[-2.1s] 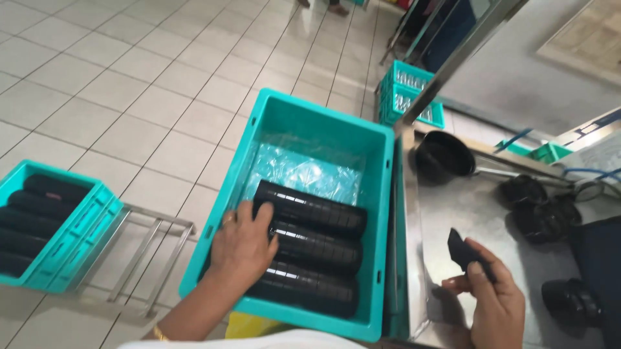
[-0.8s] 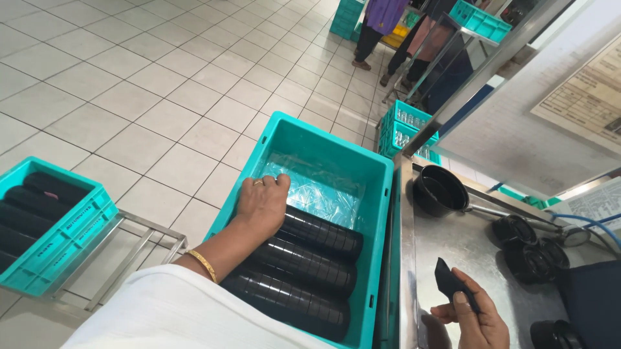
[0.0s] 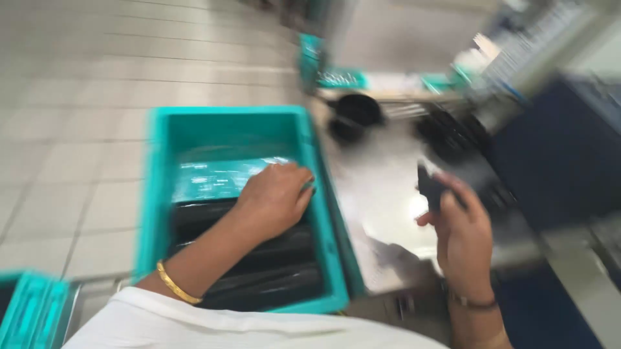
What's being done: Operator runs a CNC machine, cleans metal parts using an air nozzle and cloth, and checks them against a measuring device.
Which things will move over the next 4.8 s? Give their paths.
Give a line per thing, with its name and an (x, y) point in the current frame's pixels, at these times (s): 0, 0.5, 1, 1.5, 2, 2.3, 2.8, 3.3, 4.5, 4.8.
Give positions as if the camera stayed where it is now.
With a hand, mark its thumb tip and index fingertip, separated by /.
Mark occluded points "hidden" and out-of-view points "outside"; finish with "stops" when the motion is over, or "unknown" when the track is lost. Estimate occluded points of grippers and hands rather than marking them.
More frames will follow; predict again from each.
small dark cloth: (431, 186) (586, 279) (487, 208) (388, 179) (362, 192) (347, 200) (321, 213) (379, 158) (371, 141) (365, 145)
short stack of black rings: (497, 197) (497, 199) (432, 173) (353, 155) (334, 179) (331, 188) (334, 192) (301, 144) (279, 148) (294, 173)
left hand: (311, 191)/(305, 184) (475, 216)/(498, 203) (446, 187)/(434, 182) (361, 175)/(360, 168) (337, 194)/(332, 154) (331, 193)/(341, 166) (335, 184)/(347, 172) (314, 141)/(307, 131) (283, 133)/(276, 130) (301, 166)/(296, 163)
right hand: (450, 196)/(442, 176) (606, 298)/(601, 274) (502, 220)/(496, 201) (383, 183)/(388, 162) (346, 207)/(328, 187) (356, 202)/(340, 198) (326, 220)/(322, 214) (396, 176)/(388, 152) (387, 147)/(379, 136) (380, 152)/(373, 141)

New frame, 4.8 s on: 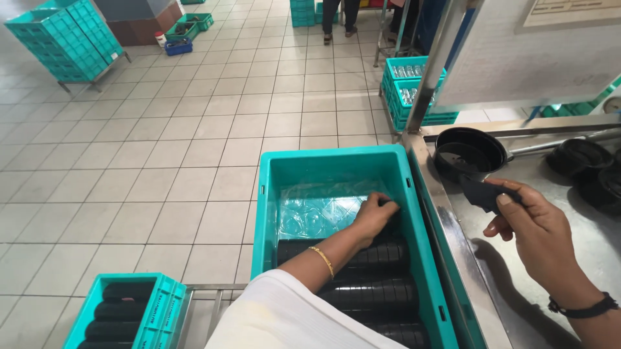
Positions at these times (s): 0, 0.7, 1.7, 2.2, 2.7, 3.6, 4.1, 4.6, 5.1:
small dark cloth: (483, 193) (472, 200) (481, 209) stops
left hand: (397, 204)/(389, 200) (393, 211)/(380, 195) (271, 248)/(269, 212) (251, 321)/(245, 298) outside unknown
right hand: (504, 200)/(492, 185) (488, 208)/(479, 194) (511, 190)/(514, 175) outside unknown

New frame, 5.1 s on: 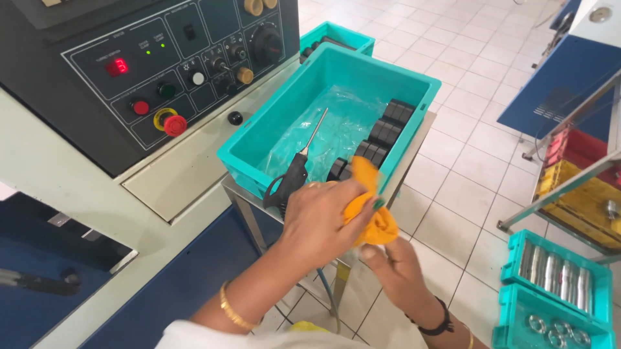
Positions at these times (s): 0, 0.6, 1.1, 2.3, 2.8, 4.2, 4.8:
orange cloth: (370, 210) (272, 302) outside outside outside (437, 235) (343, 108)
black air blow gun: (292, 180) (292, 180) hidden hidden hidden (287, 178) (75, 173)
left hand: (377, 203)/(373, 196) (322, 342)/(282, 287) outside outside outside (319, 209)/(315, 201) (164, 229)/(162, 212)
right hand: (364, 253)/(362, 224) (268, 322)/(254, 309) unknown

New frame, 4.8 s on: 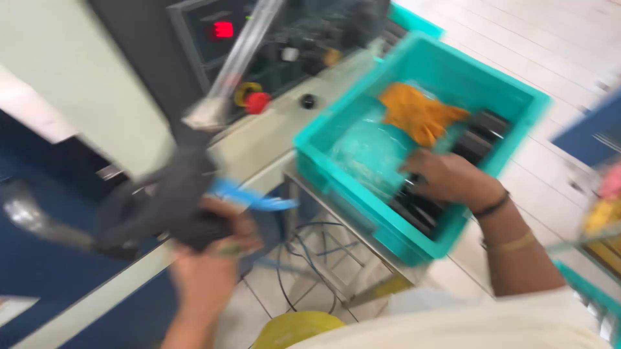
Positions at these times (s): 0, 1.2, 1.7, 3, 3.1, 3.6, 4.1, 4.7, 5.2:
black air blow gun: (180, 184) (136, 218) outside outside outside outside outside outside outside
black metal ring: (417, 178) (193, 346) (74, 345) outside outside outside outside outside outside
blue sliding machine door with window: (44, 262) outside outside hidden hidden hidden hidden hidden hidden
left hand: (242, 243)/(237, 218) (135, 259)/(126, 231) outside outside outside outside outside outside outside
right hand: (417, 187)/(405, 167) (237, 331)/(232, 324) (128, 321)/(127, 317) outside outside outside outside outside outside

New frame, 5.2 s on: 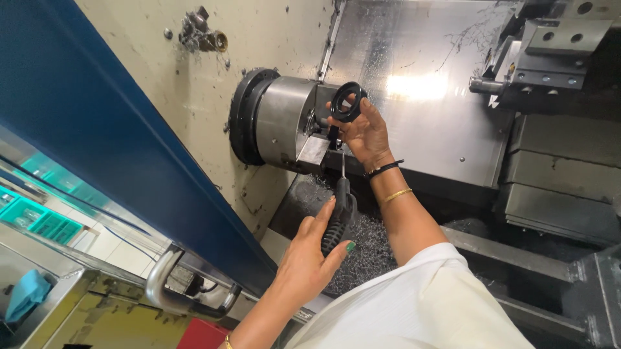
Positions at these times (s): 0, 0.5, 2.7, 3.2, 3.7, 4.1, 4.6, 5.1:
black air blow gun: (342, 207) (338, 192) hidden hidden hidden outside outside outside
black metal ring: (348, 102) (362, 107) (327, 124) (326, 122) (328, 132) hidden hidden hidden
black metal ring: (335, 136) (356, 147) hidden hidden (396, 285) outside outside hidden
blue sliding machine door with window: (107, 179) (107, 179) hidden hidden hidden (447, 267) outside outside
left hand: (347, 245)/(328, 197) (344, 229)/(326, 181) unknown
right hand: (366, 101)/(350, 98) (370, 106)/(363, 104) (334, 137)/(338, 136) (333, 136)/(335, 137) (403, 239)/(398, 218) outside outside outside

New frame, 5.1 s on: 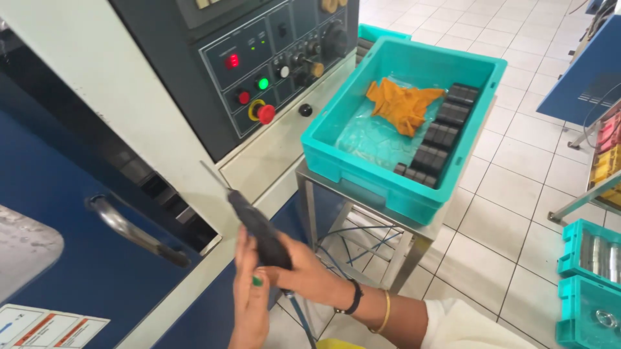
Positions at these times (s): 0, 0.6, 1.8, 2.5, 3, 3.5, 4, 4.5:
black air blow gun: (258, 229) (288, 332) (290, 344) outside outside outside outside outside
black metal ring: hidden hidden (196, 320) (195, 324) (191, 321) (164, 338) (183, 339) (200, 322)
left hand: (253, 271)/(252, 239) (290, 303)/(290, 295) (180, 316)/(200, 309) (173, 311)/(197, 300) (199, 316)/(203, 307) (173, 323)/(175, 317) (196, 319)/(210, 310) (187, 326)/(205, 311)
right hand: (265, 273)/(259, 237) outside/(300, 340) outside outside outside outside outside outside

